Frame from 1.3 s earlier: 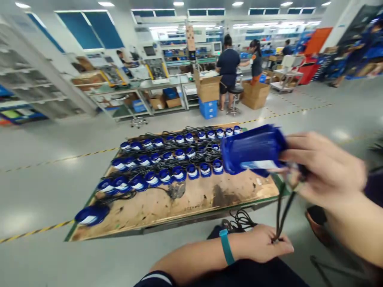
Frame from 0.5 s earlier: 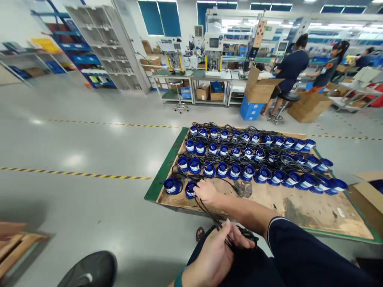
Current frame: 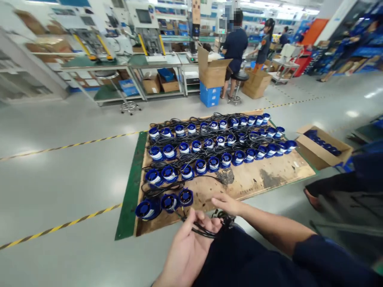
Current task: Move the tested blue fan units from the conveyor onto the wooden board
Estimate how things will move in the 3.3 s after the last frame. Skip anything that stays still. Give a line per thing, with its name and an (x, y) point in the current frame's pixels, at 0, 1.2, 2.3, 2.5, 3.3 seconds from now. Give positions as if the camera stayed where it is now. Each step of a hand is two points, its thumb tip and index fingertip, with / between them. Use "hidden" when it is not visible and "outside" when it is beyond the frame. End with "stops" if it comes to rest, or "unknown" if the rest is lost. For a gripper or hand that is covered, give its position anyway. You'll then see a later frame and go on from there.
left hand: (196, 209)/(201, 219) (170, 208)/(169, 193) (176, 206)/(169, 190) (186, 209)/(173, 195) (172, 194)/(169, 187)
right hand: (207, 203)/(200, 201) (232, 176)/(232, 171) (188, 176)/(184, 175) (177, 181)/(174, 180) (198, 200)/(201, 189)

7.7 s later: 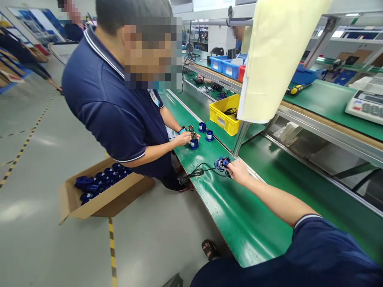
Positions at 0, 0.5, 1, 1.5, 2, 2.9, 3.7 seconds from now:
pair of blue fan units with cords: (223, 166) (199, 177) (162, 228) outside hidden hidden hidden
left hand: (200, 187)/(192, 175) (187, 266)/(177, 246) unknown
right hand: (225, 169)/(228, 169) (211, 184)/(211, 181) (189, 234)/(183, 225) unknown

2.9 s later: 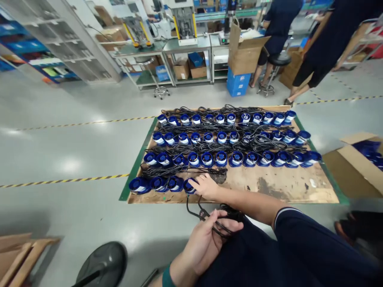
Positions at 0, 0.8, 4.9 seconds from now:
left hand: (218, 211)/(226, 214) (205, 158)/(222, 173) unknown
right hand: (196, 189)/(190, 181) (234, 220)/(236, 222) outside

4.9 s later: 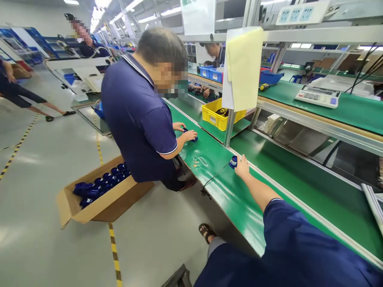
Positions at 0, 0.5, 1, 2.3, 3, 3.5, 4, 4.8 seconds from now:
blue fan unit with cord: (234, 163) (215, 167) (190, 174) hidden hidden hidden hidden hidden
right hand: (237, 168)/(239, 157) (216, 155)/(217, 153) (190, 173)/(190, 174) outside outside outside unknown

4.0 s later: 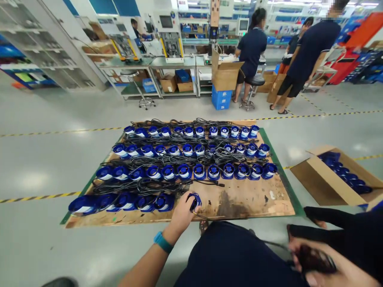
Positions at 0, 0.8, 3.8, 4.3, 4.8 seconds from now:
blue fan unit with cord: (194, 202) (171, 203) hidden hidden (206, 216)
clear plastic bag: hidden hidden hidden outside (269, 247)
left hand: (197, 205)/(196, 199) (187, 209)/(185, 197) unknown

